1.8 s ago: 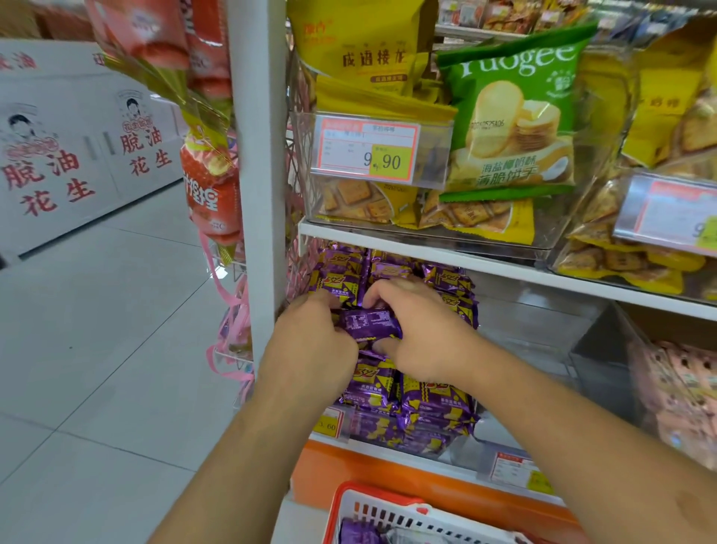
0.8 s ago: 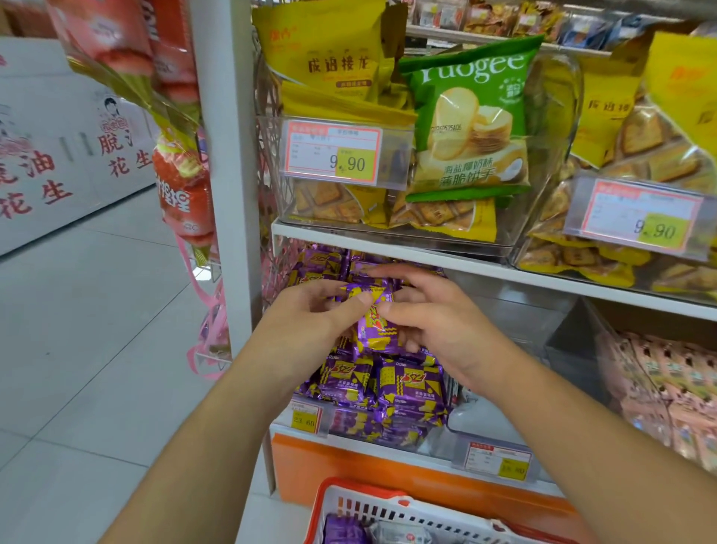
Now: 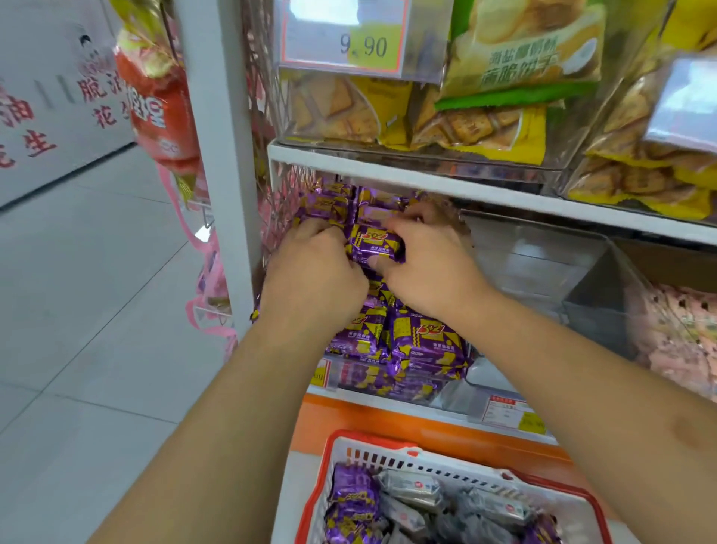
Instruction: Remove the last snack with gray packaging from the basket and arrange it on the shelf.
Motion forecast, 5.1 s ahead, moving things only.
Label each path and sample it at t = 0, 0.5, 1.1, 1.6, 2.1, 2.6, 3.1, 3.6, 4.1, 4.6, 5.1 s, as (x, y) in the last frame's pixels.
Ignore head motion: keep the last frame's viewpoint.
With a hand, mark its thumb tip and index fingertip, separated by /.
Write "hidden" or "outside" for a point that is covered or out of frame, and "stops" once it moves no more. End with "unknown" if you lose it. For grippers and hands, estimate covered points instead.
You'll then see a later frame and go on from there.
purple and yellow snack packet: hidden hidden hidden hidden hidden outside outside outside outside outside (486, 533)
left hand: (348, 263)/(339, 253) (351, 272)/(346, 237) (356, 266)/(360, 219) (358, 266)/(359, 218) (371, 289)/(387, 248) outside/(470, 514) outside outside outside outside outside/(471, 509)
right hand: (367, 259)/(378, 220) (374, 260)/(371, 215) (410, 216)/(414, 199) (413, 211)/(410, 205) (468, 259)/(457, 232) (547, 520)/(532, 499) outside/(560, 536) outside/(538, 513) outside/(539, 520) outside outside

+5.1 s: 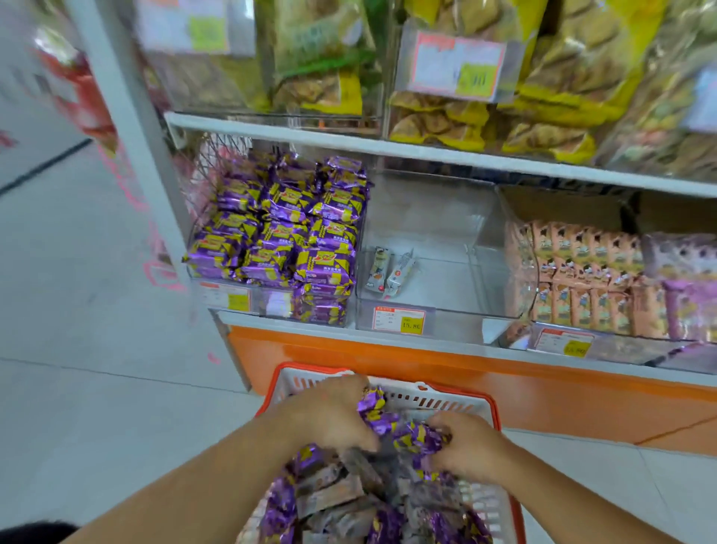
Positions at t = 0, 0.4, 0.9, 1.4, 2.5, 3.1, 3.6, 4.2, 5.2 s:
purple and yellow snack packet: (423, 439) (396, 366) (316, 268) (322, 205) (319, 219) hidden hidden hidden hidden
purple and yellow snack packet: (381, 421) (349, 307) (274, 206) (265, 175) (258, 180) (258, 181) (280, 201) (259, 176) (262, 204)
purple and yellow snack packet: (372, 404) (309, 291) (243, 244) hidden hidden hidden hidden hidden hidden
purple and yellow snack packet: hidden (309, 341) (245, 261) (226, 161) (228, 162) (224, 172) (211, 171) stops
left hand: (381, 447)/(368, 394) (361, 323)/(360, 304) (268, 204)/(298, 207) (274, 166)/(262, 168) (274, 181)/(246, 159) (271, 191)/(260, 173) (229, 153)/(228, 159) (250, 176)/(254, 179) (232, 178)/(217, 174)
right hand: (424, 468)/(423, 443) (392, 350)/(388, 338) (314, 225)/(314, 237) (331, 202)/(336, 196) (310, 230)/(339, 206) (254, 227)/(262, 155) (284, 227)/(286, 182) (253, 178)/(277, 152) (263, 240)/(265, 203)

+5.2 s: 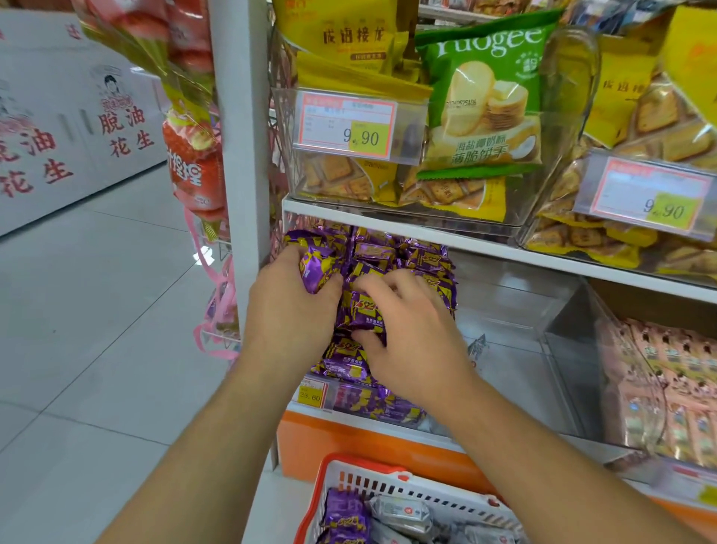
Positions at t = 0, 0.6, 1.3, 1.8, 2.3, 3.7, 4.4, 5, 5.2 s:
purple and yellow snack packet: (367, 301) (372, 280) stops
purple and yellow snack packet: hidden (351, 267) (394, 290) (357, 314) (312, 292) (304, 295) stops
purple and yellow snack packet: (316, 264) (316, 272) (317, 277) (298, 272) (267, 283) (421, 358) (418, 352) stops
left hand: (337, 268)/(320, 263) (354, 273)/(353, 262) (353, 283)/(348, 281) (332, 297)/(320, 286) (295, 307)/(292, 313) (410, 370)/(391, 334) (408, 374)/(402, 316) (497, 482)/(486, 444) outside/(471, 532)
right hand: (354, 334)/(361, 293) (388, 304)/(382, 273) (381, 319)/(401, 256) (351, 347)/(352, 283) (301, 310)/(314, 278) (423, 385)/(434, 338) (424, 379)/(434, 313) (513, 494)/(511, 446) outside/(522, 539)

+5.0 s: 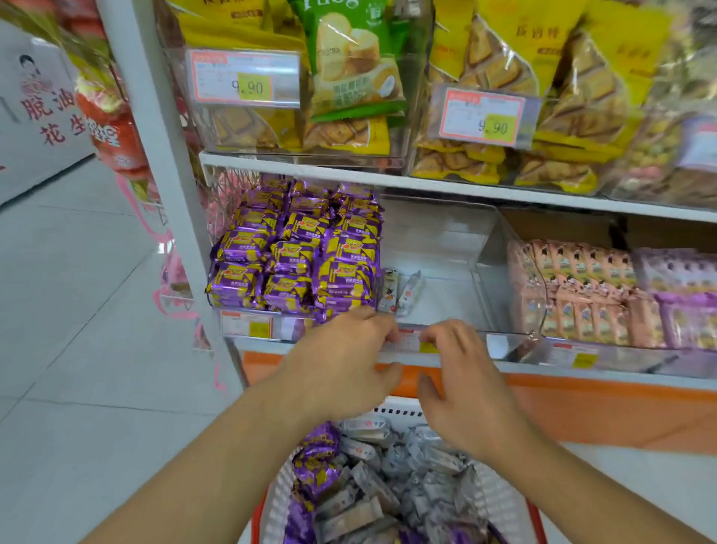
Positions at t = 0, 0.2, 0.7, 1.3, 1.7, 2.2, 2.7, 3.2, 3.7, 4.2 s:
purple and yellow snack packet: hidden outside outside outside outside outside (449, 511) (422, 375) (288, 291) (272, 273)
purple and yellow snack packet: hidden outside outside outside (468, 491) (423, 484) (411, 449) (360, 406) (240, 337) (224, 312)
purple and yellow snack packet: hidden hidden hidden hidden (462, 507) (419, 513) (407, 492) (327, 427) (231, 370) (232, 341)
left hand: (399, 362)/(396, 340) (403, 439)/(400, 416) outside/(395, 540) outside (450, 518)/(452, 535) (424, 473)/(422, 483) (425, 449)/(404, 437) (380, 364)/(388, 365) (275, 296)/(285, 302) (256, 284)/(254, 278)
right hand: (423, 377)/(422, 344) (447, 444)/(442, 417) outside/(462, 522) outside/(456, 542) (459, 527)/(449, 455) outside/(457, 482) (456, 501)/(448, 490) (428, 388)/(426, 338) (276, 312)/(311, 280) (271, 286)/(285, 263)

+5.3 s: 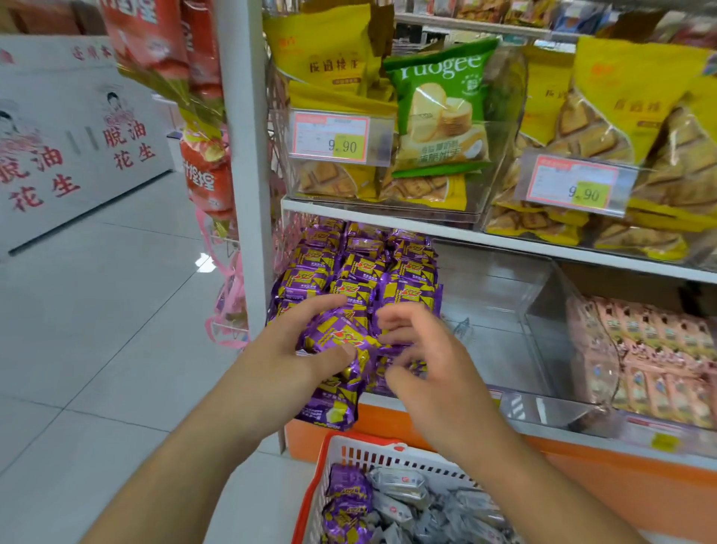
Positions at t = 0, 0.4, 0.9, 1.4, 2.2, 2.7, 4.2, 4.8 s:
purple and yellow snack packet: (339, 340) (354, 357) (283, 306) (291, 303) stops
purple and yellow snack packet: (329, 407) (319, 412) (270, 374) (278, 370) (321, 378) (319, 387) (478, 364) (432, 278)
left hand: (361, 347)/(354, 295) (354, 347)/(347, 341) (278, 317)/(282, 333) (279, 307)/(273, 331) (335, 326)/(314, 337) (344, 341)/(311, 348) (458, 345)/(454, 350) (403, 296)/(394, 282)
right hand: (393, 374)/(374, 325) (353, 384)/(351, 339) (286, 314)/(294, 298) (316, 323)/(316, 294) (384, 341)/(401, 296) (341, 278)/(349, 252) (477, 392)/(482, 339) (434, 286)/(441, 256)

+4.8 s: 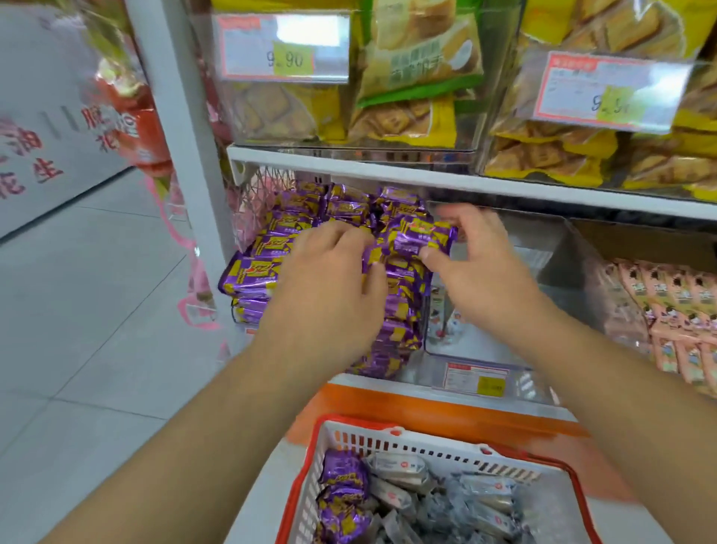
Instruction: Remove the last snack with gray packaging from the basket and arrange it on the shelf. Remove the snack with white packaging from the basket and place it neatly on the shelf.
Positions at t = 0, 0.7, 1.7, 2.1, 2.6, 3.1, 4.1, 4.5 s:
purple and yellow snack packet: (417, 238) (300, 178) (307, 183) stops
bunch of purple snack packets: (344, 476) (344, 476) (344, 476) (340, 476) (336, 478) (329, 486) (348, 503) (397, 474)
purple and yellow snack packet: (344, 519) (344, 519) (344, 519) (344, 519) (344, 519) hidden hidden outside
left hand: (379, 259)/(371, 245) (320, 243)/(309, 223) (351, 311)/(352, 301) (383, 534)/(385, 503) outside/(319, 532) outside/(330, 520) outside outside/(397, 513)
right hand: (420, 248)/(428, 213) (314, 184)/(323, 186) (376, 291)/(370, 243) (465, 542)/(456, 494) outside/(336, 459) (344, 529)/(341, 456) (349, 536)/(342, 462) (391, 529)/(396, 457)

